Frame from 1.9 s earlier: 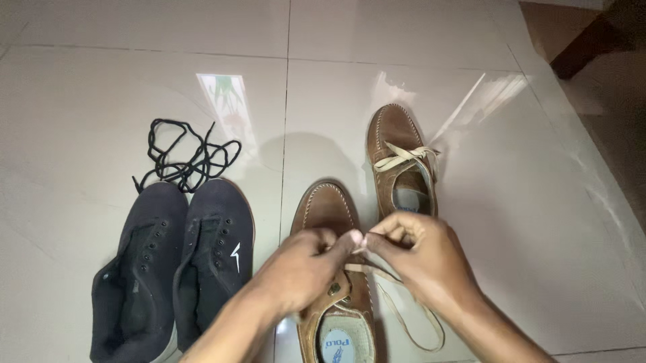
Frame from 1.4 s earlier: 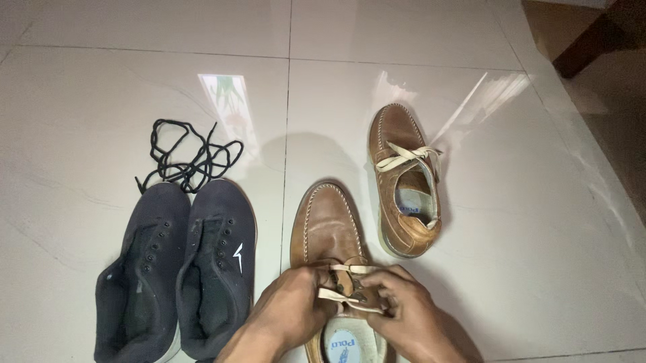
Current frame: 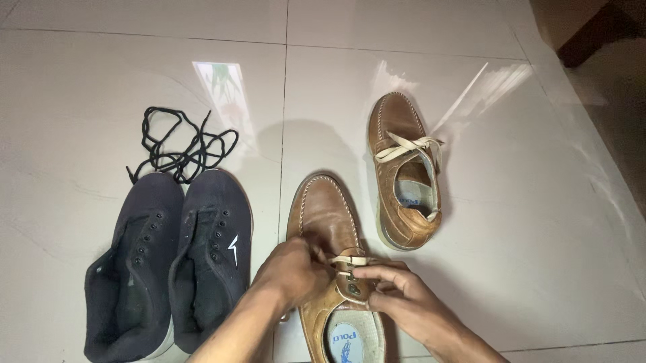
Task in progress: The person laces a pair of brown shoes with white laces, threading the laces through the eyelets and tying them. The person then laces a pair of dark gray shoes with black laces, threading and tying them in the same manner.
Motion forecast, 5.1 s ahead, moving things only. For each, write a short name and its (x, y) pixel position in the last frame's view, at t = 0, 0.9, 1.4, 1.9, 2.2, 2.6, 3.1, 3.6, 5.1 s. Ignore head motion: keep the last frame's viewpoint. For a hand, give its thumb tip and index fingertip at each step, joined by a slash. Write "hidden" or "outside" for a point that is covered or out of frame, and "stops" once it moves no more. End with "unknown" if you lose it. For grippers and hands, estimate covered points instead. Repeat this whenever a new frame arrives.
white flat shoelace: (345, 262) (361, 275) (350, 270) (353, 271) (368, 281) (361, 275) (358, 273) (354, 270) (433, 253)
left hand: (322, 273)/(321, 277) (315, 240)/(315, 249) (310, 230)/(304, 238) (309, 242)/(308, 251) (307, 243)/(305, 250) (322, 272)/(336, 261) (326, 271)/(333, 257) (326, 263)/(326, 259) (425, 199)/(422, 227)
right hand: (365, 302)/(354, 279) (427, 295)/(427, 298) (380, 282)/(378, 283) (377, 281)/(375, 278) (395, 304)/(403, 307) (375, 279)/(371, 273) (362, 273)/(356, 285) (356, 273)/(375, 295) (428, 222)/(412, 241)

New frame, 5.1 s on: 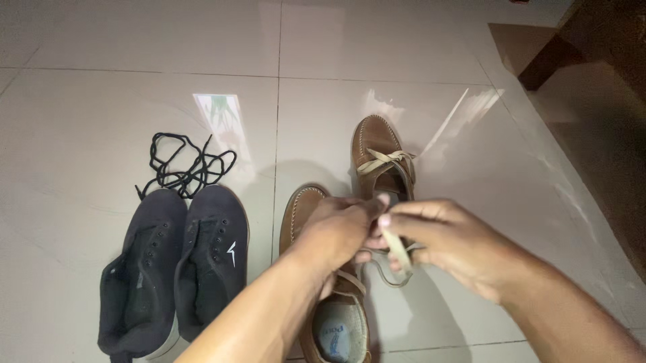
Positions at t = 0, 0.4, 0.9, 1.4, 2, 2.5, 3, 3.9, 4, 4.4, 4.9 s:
white flat shoelace: (392, 244) (354, 265) (364, 242) (342, 255) (341, 258) (333, 264) (330, 263) (331, 263) (331, 262) (329, 260) (324, 262)
left hand: (381, 198)/(383, 223) (375, 242)/(383, 256) (334, 240)/(331, 258) (329, 255)/(322, 262) (315, 264)/(308, 264) (311, 309)/(305, 263) (319, 304)/(316, 274) (303, 296)/(303, 260) (305, 295)/(304, 262) (311, 306)/(318, 270) (307, 273)/(309, 278)
right hand: (386, 217)/(376, 236) (363, 208)/(351, 223) (397, 199)/(398, 213) (354, 259)/(356, 256) (348, 247)/(350, 256) (334, 264)/(338, 268) (329, 265)/(333, 265) (336, 263)/(339, 269) (336, 260)/(338, 268) (334, 261)/(338, 264) (323, 262)/(326, 265)

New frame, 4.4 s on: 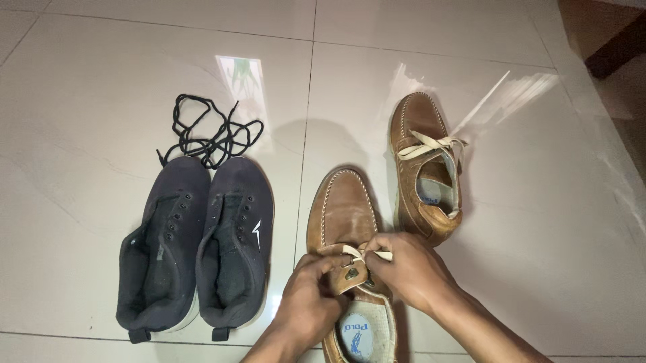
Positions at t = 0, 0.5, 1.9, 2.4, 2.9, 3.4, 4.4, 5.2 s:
white flat shoelace: (361, 255) (355, 257) (354, 256) (353, 254) (354, 257) (351, 257) (343, 266) (372, 269)
left hand: (342, 305)/(349, 265) (337, 267)/(339, 272) (310, 292)/(312, 284) (339, 267)/(333, 256) (322, 282)/(325, 290) (316, 291)/(320, 295) (338, 270)/(350, 241) (371, 250)/(362, 228)
right hand: (369, 258)/(370, 261) (355, 258)/(357, 260) (398, 256)/(391, 254) (364, 261)/(359, 249) (368, 243)/(368, 245) (386, 279)/(387, 282) (411, 257)/(399, 256) (380, 292)/(388, 293)

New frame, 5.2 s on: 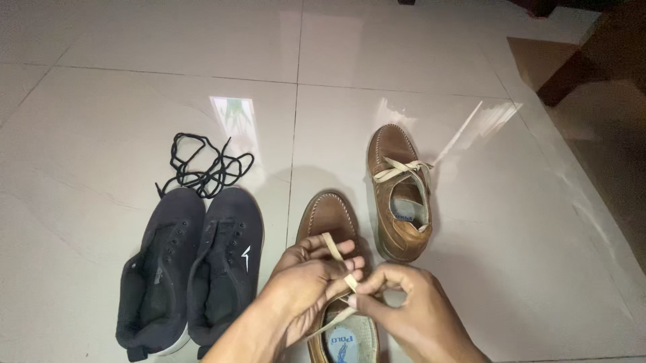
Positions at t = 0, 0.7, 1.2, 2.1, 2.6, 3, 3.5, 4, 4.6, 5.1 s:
white flat shoelace: (348, 279) (358, 262) (358, 272) (351, 277) (343, 279) (341, 279) (342, 276) stops
left hand: (346, 261)/(339, 241) (341, 253)/(344, 220) (305, 267)/(309, 254) (344, 274)/(339, 286) (324, 303)/(338, 283) (324, 306)/(334, 284) (323, 307)/(333, 287) (334, 280)/(327, 295) (337, 274)/(325, 279) (337, 273)/(335, 275)
right hand: (356, 300)/(364, 301) (369, 266)/(362, 281) (414, 263)/(423, 282) (354, 268)/(357, 268) (358, 309)/(357, 280) (365, 306)/(360, 281) (374, 307)/(361, 284) (367, 309)/(357, 287) (361, 310)/(353, 286) (361, 309)/(350, 285)

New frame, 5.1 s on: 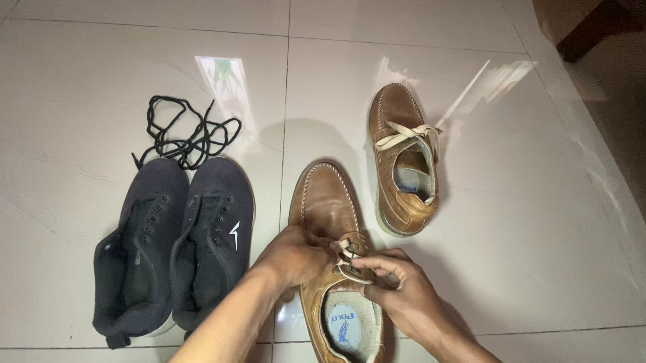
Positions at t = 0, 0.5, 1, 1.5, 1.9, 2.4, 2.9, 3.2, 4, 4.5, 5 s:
white flat shoelace: (346, 254) (348, 259) (362, 269) (360, 264) (361, 262) (364, 263) (370, 271) (366, 266) (369, 270) (362, 263) (380, 262)
left hand: (338, 254)/(335, 255) (340, 266)/(339, 267) (327, 244)/(323, 248) (325, 234)/(322, 242) (316, 230)/(318, 236) (315, 230)/(315, 240) (313, 231)/(315, 243) (315, 241)/(323, 246) (342, 257)/(338, 242) (321, 229)/(319, 228) (346, 226)/(345, 237)
right hand: (363, 290)/(351, 265) (357, 271)/(356, 270) (437, 297)/(441, 302) (392, 291)/(397, 297) (382, 293)/(383, 298) (412, 285)/(411, 287) (392, 290)/(395, 301) (390, 274)/(386, 275) (369, 259)/(373, 266) (378, 265)/(375, 260) (410, 266)/(416, 289)

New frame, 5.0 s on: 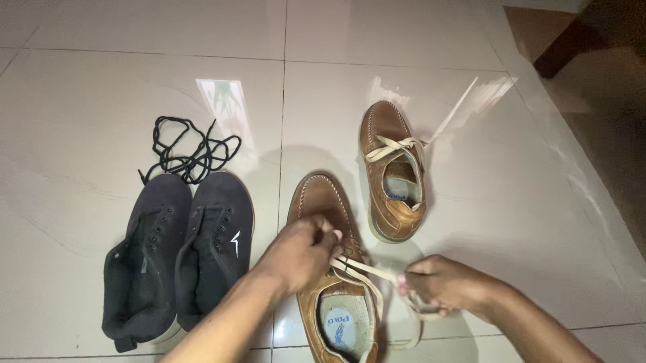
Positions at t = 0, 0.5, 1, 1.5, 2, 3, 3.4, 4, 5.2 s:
white flat shoelace: (371, 270) (415, 270) (380, 279) (384, 266) (392, 262) (395, 269) (401, 269) (430, 244) (359, 276)
left hand: (336, 236)/(335, 246) (400, 245)/(393, 268) (421, 299)/(415, 297) (397, 296)/(395, 295) (410, 267)/(410, 273) (407, 274)/(409, 285) (424, 275)/(418, 278) (510, 269)/(505, 265) (348, 260)/(341, 255)
right hand: (400, 274)/(407, 296) (408, 265)/(403, 276) (404, 257)/(400, 272) (401, 268)/(398, 283) (424, 282)/(417, 274) (422, 277)/(417, 289) (452, 281)/(440, 268) (493, 241)/(476, 249) (356, 261)/(360, 271)

